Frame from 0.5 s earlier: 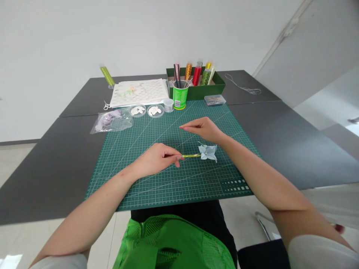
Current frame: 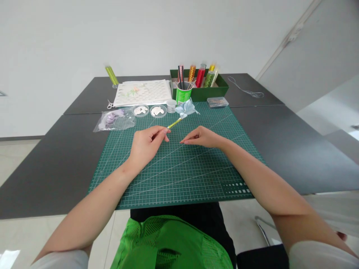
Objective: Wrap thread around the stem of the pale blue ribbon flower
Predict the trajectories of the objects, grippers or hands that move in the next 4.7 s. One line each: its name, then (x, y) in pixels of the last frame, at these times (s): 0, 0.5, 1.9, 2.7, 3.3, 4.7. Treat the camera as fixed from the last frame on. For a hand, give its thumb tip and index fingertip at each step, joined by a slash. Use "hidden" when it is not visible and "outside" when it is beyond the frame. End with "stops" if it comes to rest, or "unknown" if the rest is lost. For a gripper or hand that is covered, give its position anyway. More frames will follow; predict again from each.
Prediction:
pale blue ribbon flower with green stem: (184, 111) (180, 115) (196, 126) (186, 114) (191, 130) (195, 128)
thin green thread: (176, 137) (185, 153) (202, 150) hidden hidden (202, 155)
left hand: (165, 130)/(169, 138) (164, 131)/(167, 130) (175, 138)/(177, 138) (170, 132)/(171, 131) (172, 140)/(173, 140) (173, 139)/(173, 141)
right hand: (183, 145)/(180, 144) (194, 161)/(187, 161) (182, 137)/(184, 138) (175, 142)/(167, 140) (186, 142)/(176, 142) (180, 140)/(175, 140)

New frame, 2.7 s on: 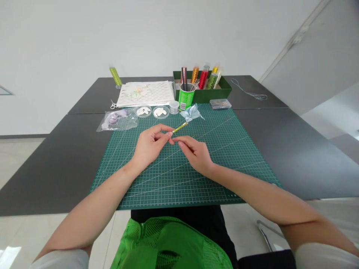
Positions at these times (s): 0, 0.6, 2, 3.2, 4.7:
pale blue ribbon flower with green stem: (189, 116) (193, 131) (198, 130) (192, 132) (198, 132)
left hand: (173, 134)/(174, 133) (174, 142)/(176, 142) (176, 141)/(176, 142) (172, 142)/(175, 145) (176, 141)/(181, 140)
right hand: (178, 143)/(170, 142) (189, 144)/(179, 143) (182, 142)/(178, 141) (190, 144)/(180, 146) (188, 138)/(184, 142)

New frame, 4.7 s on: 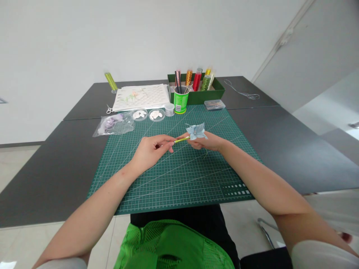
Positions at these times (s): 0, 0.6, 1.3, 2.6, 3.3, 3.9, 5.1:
pale blue ribbon flower with green stem: (193, 133) (189, 127) (182, 119) (195, 147) (200, 152) (201, 153) (180, 125)
thin green thread: (201, 153) hidden hidden (177, 141) (181, 145) (181, 145) (196, 161)
left hand: (172, 143)/(177, 142) (172, 141)/(175, 140) (168, 136)/(170, 135) (175, 151)/(175, 153) (177, 157)/(176, 161) (177, 157)/(176, 161) (164, 138)/(166, 137)
right hand: (184, 139)/(180, 144) (193, 121)/(187, 119) (177, 139)/(172, 142) (181, 131)/(182, 137) (180, 134)/(181, 136) (179, 136)/(180, 136) (175, 146)/(174, 149)

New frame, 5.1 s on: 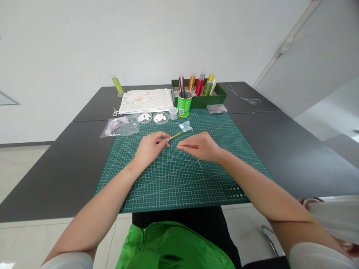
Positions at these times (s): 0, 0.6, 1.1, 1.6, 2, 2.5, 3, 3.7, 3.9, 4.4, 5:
pale blue ribbon flower with green stem: (183, 128) (197, 154) (201, 158) (193, 131) (177, 115) (174, 116) (180, 144) (200, 159) (202, 158) (191, 126) (179, 116)
thin green thread: (199, 162) (183, 146) (184, 147) (199, 156) (173, 139) (172, 139) (177, 144) (183, 150) (184, 149) (179, 145) (173, 139)
left hand: (168, 140)/(170, 139) (176, 156)/(177, 160) (177, 159)/(180, 163) (176, 144)/(175, 147) (166, 132)/(165, 136) (163, 133)/(163, 136) (170, 147)/(172, 149) (177, 158)/(178, 162) (179, 158)/(179, 162) (174, 140)/(173, 138) (166, 133)/(167, 132)
right hand: (179, 147)/(178, 151) (185, 136)/(183, 138) (184, 136)/(183, 138) (178, 141)/(181, 146) (178, 144)/(179, 150) (179, 147)/(179, 151) (183, 141)/(181, 144) (183, 141)/(182, 141) (184, 140)/(184, 141) (179, 141)/(179, 143) (178, 146)/(178, 151)

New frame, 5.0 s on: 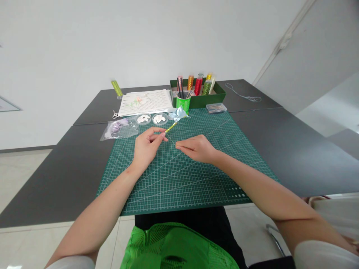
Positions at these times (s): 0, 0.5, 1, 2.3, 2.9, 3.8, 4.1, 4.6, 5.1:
pale blue ribbon flower with green stem: (177, 117) (182, 143) (196, 157) (202, 149) (203, 151) (181, 118) (182, 123) (185, 148) (200, 154)
thin green thread: (172, 140) hidden hidden (184, 146) (184, 147) (172, 141) (172, 143) (178, 144) (184, 146)
left hand: (165, 134)/(166, 133) (171, 148)/(174, 149) (175, 157)/(177, 161) (180, 155)/(179, 159) (180, 156)/(180, 160) (166, 135)/(167, 133) (166, 137)/(167, 136) (174, 150)/(175, 153) (177, 156)/(179, 159)
right hand: (178, 147)/(178, 152) (181, 144)/(181, 147) (181, 143)/(184, 148) (183, 137)/(184, 139) (183, 137)/(183, 139) (176, 148)/(178, 154) (177, 150)/(179, 156) (184, 142)/(182, 144) (185, 137)/(185, 139)

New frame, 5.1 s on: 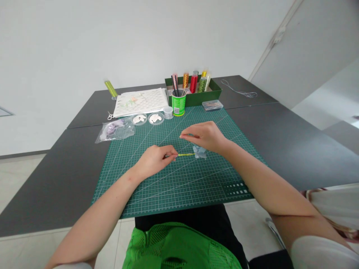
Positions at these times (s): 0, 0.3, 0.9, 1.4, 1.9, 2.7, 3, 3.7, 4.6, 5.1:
pale blue ribbon flower with green stem: (197, 152) (200, 156) (191, 136) (169, 114) (181, 130) (196, 156) (200, 157) (184, 123) (177, 118) (177, 120)
thin green thread: (180, 146) (182, 147) (174, 142) (167, 139) (171, 143) (178, 150) (180, 150) (174, 140) hidden hidden
left hand: (174, 156)/(176, 159) (176, 158)/(179, 163) (170, 146)/(172, 147) (158, 133)/(159, 131) (163, 142)/(166, 143) (172, 158)/(176, 163) (174, 159)/(178, 164) (165, 139)/(169, 135) (164, 137)/(167, 133) (162, 138)/(166, 134)
right hand: (181, 136)/(181, 139) (180, 136)/(184, 138) (175, 140)/(177, 143) (172, 147)/(173, 152) (176, 146)/(175, 148) (178, 141)/(179, 144) (179, 140)/(180, 143) (177, 142)/(177, 147) (169, 143)/(162, 140) (177, 145)/(174, 145)

